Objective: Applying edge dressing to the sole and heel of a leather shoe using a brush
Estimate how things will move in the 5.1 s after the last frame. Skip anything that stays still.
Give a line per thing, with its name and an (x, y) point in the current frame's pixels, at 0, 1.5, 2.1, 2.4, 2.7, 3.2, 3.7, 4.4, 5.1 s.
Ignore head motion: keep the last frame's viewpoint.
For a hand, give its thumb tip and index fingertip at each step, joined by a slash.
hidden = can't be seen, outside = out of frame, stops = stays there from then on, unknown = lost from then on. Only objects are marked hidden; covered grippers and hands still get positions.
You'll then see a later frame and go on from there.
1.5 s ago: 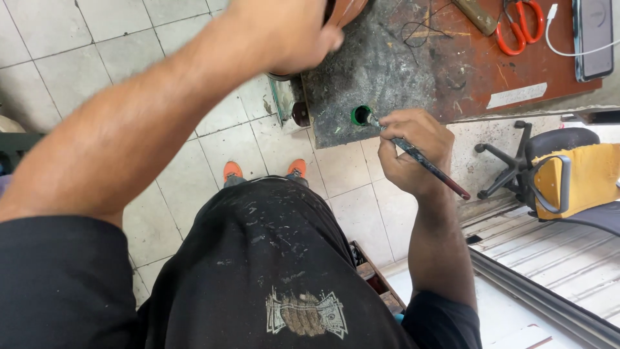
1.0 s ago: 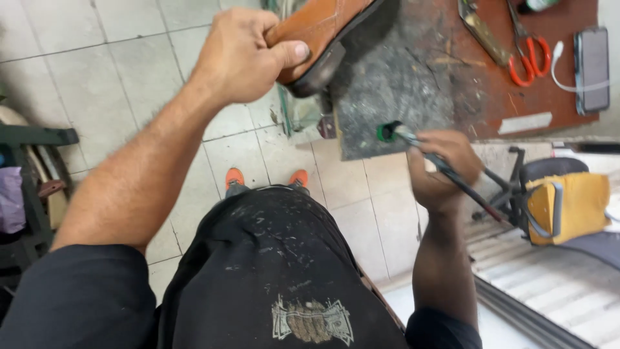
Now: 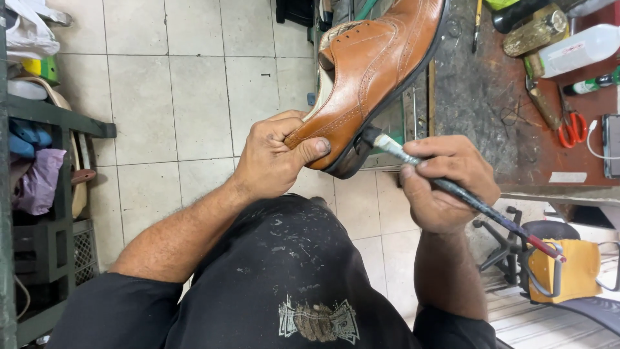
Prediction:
brown leather brogue shoe: (370, 78) (423, 107) (421, 117) (420, 118) (422, 117) (415, 115) (412, 110) (411, 115) (392, 111)
long-handled paintbrush: (460, 194) (550, 189) (555, 189) (544, 196) (525, 211) (517, 214) (518, 213) (504, 214) (479, 214)
left hand: (327, 143)/(312, 153) (378, 163)/(362, 169) (376, 174)/(351, 184) (378, 175)/(355, 184) (378, 174)/(354, 184) (379, 168)/(357, 179) (378, 165)/(351, 181) (378, 165)/(350, 180) (363, 159)/(349, 168)
right hand: (400, 166)/(419, 177) (507, 146)/(516, 160) (503, 152)/(518, 160) (489, 159)/(503, 169) (466, 174)/(480, 188) (453, 186)/(457, 201) (448, 190)/(456, 202) (453, 181)/(458, 201) (426, 176)/(441, 188)

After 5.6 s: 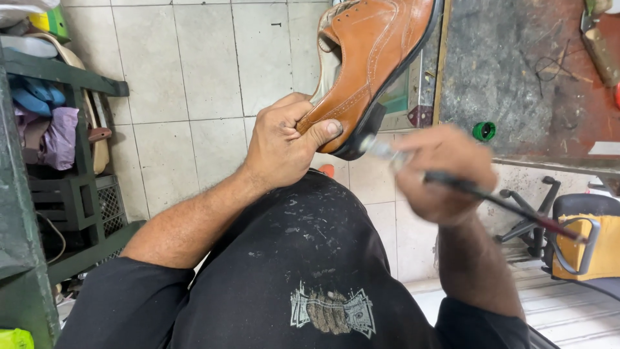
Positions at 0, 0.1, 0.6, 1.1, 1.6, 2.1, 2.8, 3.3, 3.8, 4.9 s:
brown leather brogue shoe: (368, 60) (368, 61) (362, 63) (373, 67) (376, 74) (385, 76) (275, 107) (277, 119) (329, 76) (334, 71)
long-handled paintbrush: (467, 188) (468, 180) (501, 189) (496, 183) (488, 178) (532, 160) (551, 180) (568, 180) (475, 191) (482, 148)
left hand: (334, 124)/(310, 136) (337, 124)/(301, 141) (331, 123)/(295, 143) (330, 134)/(300, 149) (321, 141)/(308, 150) (319, 149)/(303, 158) (269, 139)/(252, 149) (271, 135)/(257, 133) (323, 123)/(299, 125) (313, 145)/(300, 134)
right hand: (408, 137)/(421, 154) (402, 147)/(413, 163) (430, 157)/(432, 181) (433, 142)/(437, 165) (439, 133)/(449, 158) (476, 116)/(485, 138) (523, 156)/(518, 157) (535, 148)/(542, 158) (410, 170)/(431, 175) (413, 134)/(437, 136)

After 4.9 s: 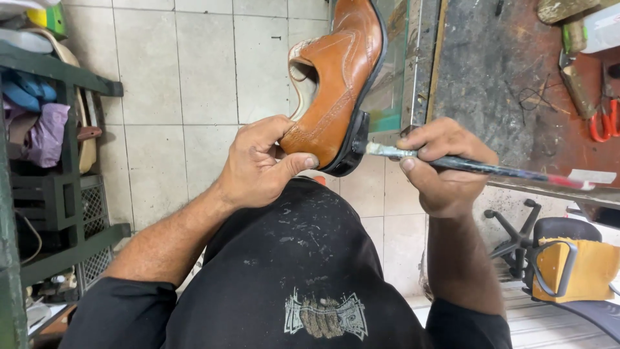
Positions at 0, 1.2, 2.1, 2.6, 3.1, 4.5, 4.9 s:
brown leather brogue shoe: (334, 85) (326, 109) (330, 104) (340, 110) (339, 109) (323, 105) (303, 94)
long-handled paintbrush: (470, 167) (462, 177) (460, 176) (459, 159) (460, 174) (458, 150) (436, 145)
left hand: (310, 154)/(298, 143) (322, 150)/(309, 145) (318, 157)/(302, 152) (310, 178)/(289, 172) (312, 179)/(296, 168) (290, 176)/(281, 166) (275, 163)/(260, 157)
right hand: (406, 150)/(429, 153) (398, 157)/(414, 163) (398, 158)/(407, 164) (407, 144)/(424, 145) (400, 161)/(416, 161) (398, 145)/(411, 148) (377, 146)/(389, 148)

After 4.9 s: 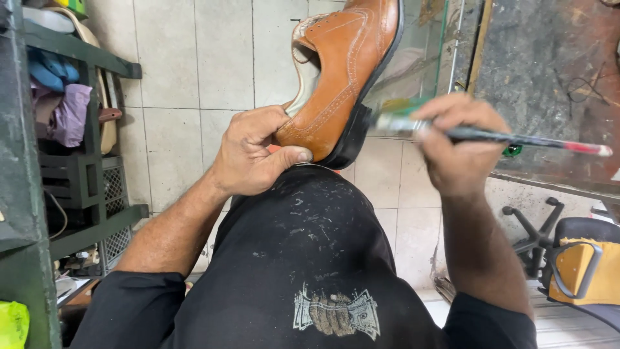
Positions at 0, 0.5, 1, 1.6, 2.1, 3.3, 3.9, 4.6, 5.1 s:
brown leather brogue shoe: (341, 78) (303, 75) (274, 93) (323, 103) (344, 122) (283, 98) (304, 88) (300, 93) (319, 86)
long-handled paintbrush: (486, 136) (386, 189) (398, 132) (469, 133) (482, 160) (441, 199) (445, 158) (359, 192) (448, 201)
left hand: (308, 151)/(291, 144) (286, 133)/(281, 113) (274, 88)/(261, 89) (321, 106)/(311, 102) (339, 133)/(325, 128) (282, 87)/(257, 100) (299, 129)/(267, 137) (306, 115)/(288, 129) (308, 137)/(267, 144)
right hand: (418, 136)/(432, 138) (329, 185)/(336, 191) (341, 120)/(360, 125) (397, 120)/(415, 140) (413, 140)/(432, 153) (386, 181)/(396, 188) (381, 156)/(390, 164) (353, 189)/(352, 190) (376, 177)/(394, 188)

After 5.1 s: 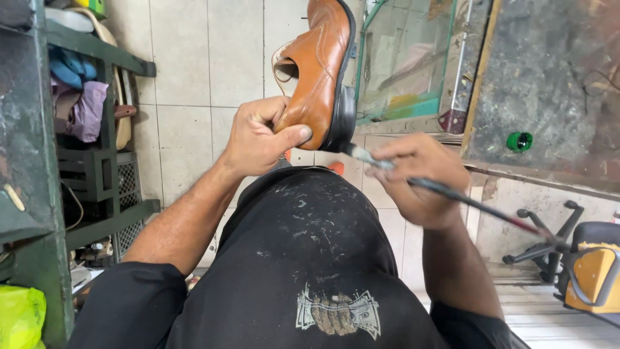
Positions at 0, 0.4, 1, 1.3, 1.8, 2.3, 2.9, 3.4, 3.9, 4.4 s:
brown leather brogue shoe: (318, 78) (330, 90) (337, 99) (341, 103) (346, 102) (341, 95) (329, 89) (309, 111) (304, 95) (281, 98)
long-handled paintbrush: (446, 192) (470, 145) (465, 177) (474, 156) (473, 185) (457, 186) (449, 168) (458, 160) (442, 108) (440, 118)
left hand: (306, 128)/(266, 135) (306, 158)/(262, 159) (301, 173)/(258, 170) (302, 179)/(259, 175) (310, 172)/(267, 168) (312, 160)/(269, 156) (308, 150)/(267, 149) (300, 130)/(277, 109) (301, 93)/(286, 83) (319, 27)/(284, 30)
right hand: (373, 168)/(391, 178) (397, 129)/(412, 146) (405, 132)/(416, 159) (409, 122)/(429, 140) (399, 150)/(410, 168) (391, 151)/(404, 176) (375, 157)/(396, 175) (387, 157)/(398, 161) (378, 98)/(387, 108) (376, 83)/(384, 95)

